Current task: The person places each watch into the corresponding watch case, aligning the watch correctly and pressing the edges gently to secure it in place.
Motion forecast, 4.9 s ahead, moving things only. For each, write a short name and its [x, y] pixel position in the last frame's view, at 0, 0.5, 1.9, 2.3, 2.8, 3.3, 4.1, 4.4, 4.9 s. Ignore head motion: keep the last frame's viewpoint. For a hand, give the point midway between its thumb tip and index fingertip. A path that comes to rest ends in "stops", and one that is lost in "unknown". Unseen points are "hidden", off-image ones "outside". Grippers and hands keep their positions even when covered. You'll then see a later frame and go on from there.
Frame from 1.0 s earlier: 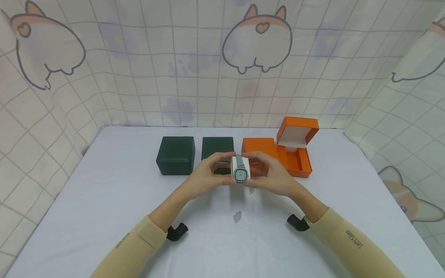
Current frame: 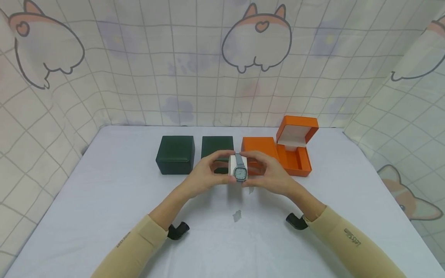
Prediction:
gray-blue watch on a white cushion: [239, 169] [240, 170] [236, 169] [235, 168] [236, 168] [236, 168] [239, 169] [241, 170] [251, 170]
right hand: [239, 167] [240, 168] [238, 167] [238, 167] [237, 166] [237, 167] [240, 168] [242, 169] [251, 169]

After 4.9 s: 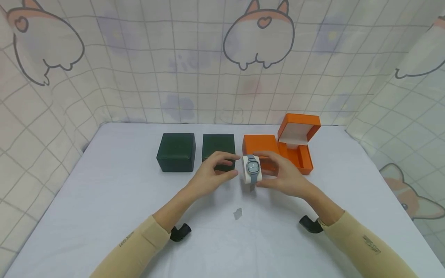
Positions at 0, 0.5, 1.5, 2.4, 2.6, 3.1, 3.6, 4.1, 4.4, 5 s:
gray-blue watch on a white cushion: [252, 168] [262, 165] [287, 150] [299, 151] [297, 153] stops
left hand: [237, 164] [236, 168] [235, 171] [236, 173] [236, 173] [238, 174] [242, 175] [252, 176] [256, 175] [265, 168]
right hand: [252, 168] [263, 165] [286, 150] [298, 151] [297, 152] [294, 152] [294, 154] [294, 153] [295, 153] [313, 138]

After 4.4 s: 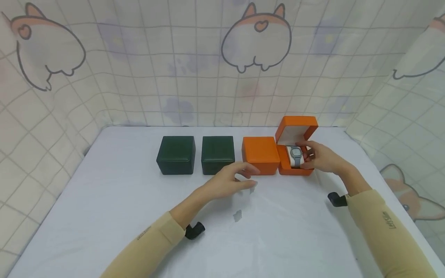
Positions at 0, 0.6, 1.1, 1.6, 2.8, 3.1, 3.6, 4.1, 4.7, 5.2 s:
left hand: [255, 177] [263, 169] [273, 157] [271, 143] [289, 127] [290, 127] [291, 128] [292, 129] [293, 133] [293, 137]
right hand: [294, 154] [311, 139] [311, 115] [302, 120] [303, 126] [304, 126] [304, 130] [303, 132] [303, 134] [303, 137]

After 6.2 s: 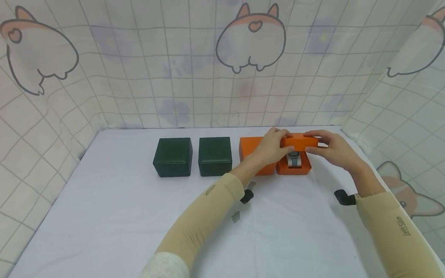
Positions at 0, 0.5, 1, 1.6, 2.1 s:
left hand: [290, 142] [291, 146] [292, 149] [291, 156] [291, 158]
right hand: [301, 142] [300, 145] [300, 149] [302, 155] [302, 157]

